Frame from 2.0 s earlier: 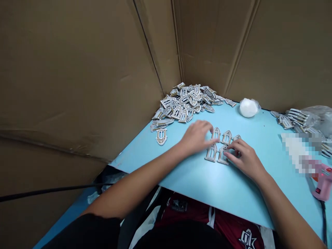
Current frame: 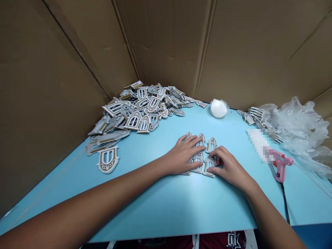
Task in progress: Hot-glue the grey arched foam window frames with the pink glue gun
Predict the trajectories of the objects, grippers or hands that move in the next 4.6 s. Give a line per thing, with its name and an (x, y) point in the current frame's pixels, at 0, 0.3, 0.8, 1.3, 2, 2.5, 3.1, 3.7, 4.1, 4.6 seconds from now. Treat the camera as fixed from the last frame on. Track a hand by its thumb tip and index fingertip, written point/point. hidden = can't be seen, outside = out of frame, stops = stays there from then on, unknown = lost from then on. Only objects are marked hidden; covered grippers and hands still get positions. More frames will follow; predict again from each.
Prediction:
small translucent white sheets: hidden hidden hidden (222, 106) (226, 103) (188, 143) (193, 140) (190, 139) (181, 132) (187, 136)
left hand: (201, 164)/(205, 150) (202, 164)/(207, 151) (197, 147)/(201, 140) (193, 138)/(196, 138) (193, 137)/(195, 137) (190, 125)/(203, 140) (196, 140)/(196, 139) (191, 137)/(191, 134) (183, 130)/(187, 130) (186, 134)/(190, 136)
right hand: (209, 169)/(209, 161) (208, 169)/(209, 159) (218, 106)/(218, 104) (219, 107)/(221, 106) (223, 97)/(227, 103) (190, 144)/(187, 146) (194, 134)/(189, 128) (192, 133)/(191, 132) (195, 133)/(193, 136) (191, 140)/(190, 139)

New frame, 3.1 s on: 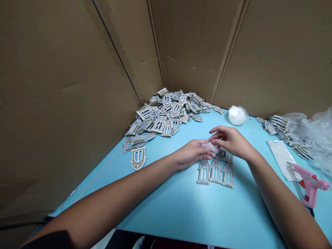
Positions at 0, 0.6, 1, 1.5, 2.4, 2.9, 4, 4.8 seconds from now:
small translucent white sheets: (212, 147) (208, 146) (200, 139) (205, 143) (201, 142) (214, 155) (209, 150) (214, 153)
left hand: (214, 149)/(215, 147) (209, 144)/(209, 141) (202, 137)/(206, 136) (204, 141)/(208, 142) (209, 140)/(206, 143) (222, 156)/(213, 163) (211, 148)/(210, 153) (212, 153)/(210, 159)
right hand: (213, 142)/(208, 135) (210, 140)/(209, 139) (214, 141)/(212, 143) (209, 146)/(208, 146) (208, 146)/(210, 139) (218, 150)/(221, 152) (221, 150)/(218, 147) (219, 153)/(219, 151)

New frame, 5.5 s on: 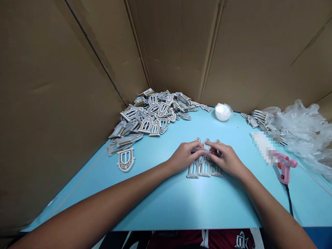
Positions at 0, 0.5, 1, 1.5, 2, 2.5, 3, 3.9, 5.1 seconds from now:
left hand: (205, 151)/(203, 153) (202, 147)/(204, 150) (203, 149)/(204, 152) (208, 153)/(204, 157) (201, 141)/(200, 147) (201, 143)/(200, 148) (206, 153)/(200, 154) (208, 154)/(205, 155) (205, 153)/(205, 155)
right hand: (210, 152)/(205, 146) (220, 144)/(218, 142) (220, 148)/(220, 147) (207, 153)/(211, 154) (203, 155)/(202, 153) (195, 166)/(197, 167) (204, 154)/(209, 152) (207, 154)/(214, 153) (208, 163)/(206, 164)

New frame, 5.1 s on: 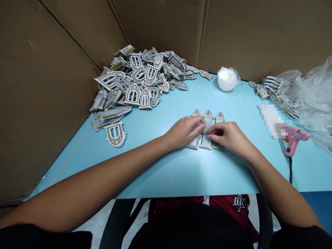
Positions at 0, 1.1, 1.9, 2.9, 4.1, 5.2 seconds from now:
small translucent white sheets: (201, 127) (202, 126) (205, 132) (207, 131) (217, 110) (233, 78)
left hand: (205, 126)/(205, 129) (207, 125)/(207, 130) (208, 132)/(207, 136) (207, 131)/(209, 134) (209, 135)/(213, 113) (215, 149)/(218, 139)
right hand: (208, 137)/(206, 138) (222, 134)/(225, 131) (222, 140)/(220, 139) (221, 142)/(222, 138) (221, 108)/(218, 113) (232, 81)/(230, 79)

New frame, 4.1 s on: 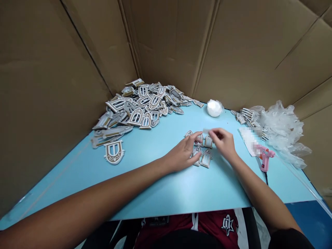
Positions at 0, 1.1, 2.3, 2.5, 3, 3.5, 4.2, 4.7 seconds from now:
pink hot glue gun: (265, 156) (265, 156) (255, 139) (236, 130) (260, 132) (252, 137) (239, 135) (238, 135)
small translucent white sheets: (206, 132) (218, 109) hidden hidden hidden hidden hidden hidden
left hand: (199, 153)/(203, 135) (205, 166)/(207, 157) (209, 162)/(211, 150) (207, 139)/(206, 131) (204, 147)/(206, 138) (205, 151)/(202, 143) (203, 147)/(203, 143) (203, 148)/(203, 143)
right hand: (209, 131)/(207, 134) (217, 111)/(215, 109) (247, 139)/(245, 138) (229, 133)/(227, 136) (250, 132)/(248, 134) (242, 138)/(240, 139) (232, 136)/(230, 138) (230, 135)/(228, 137)

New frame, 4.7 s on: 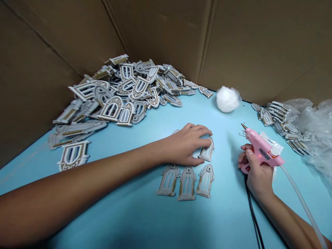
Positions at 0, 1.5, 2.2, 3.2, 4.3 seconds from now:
pink hot glue gun: (261, 149) (233, 177) (233, 178) (232, 178) (229, 180)
left hand: (202, 161)/(203, 152) (206, 172)/(216, 136) stops
right hand: (246, 148)/(243, 148) (231, 172)/(228, 177) (231, 172)/(229, 179) (233, 172)/(230, 180) (231, 175)/(223, 175)

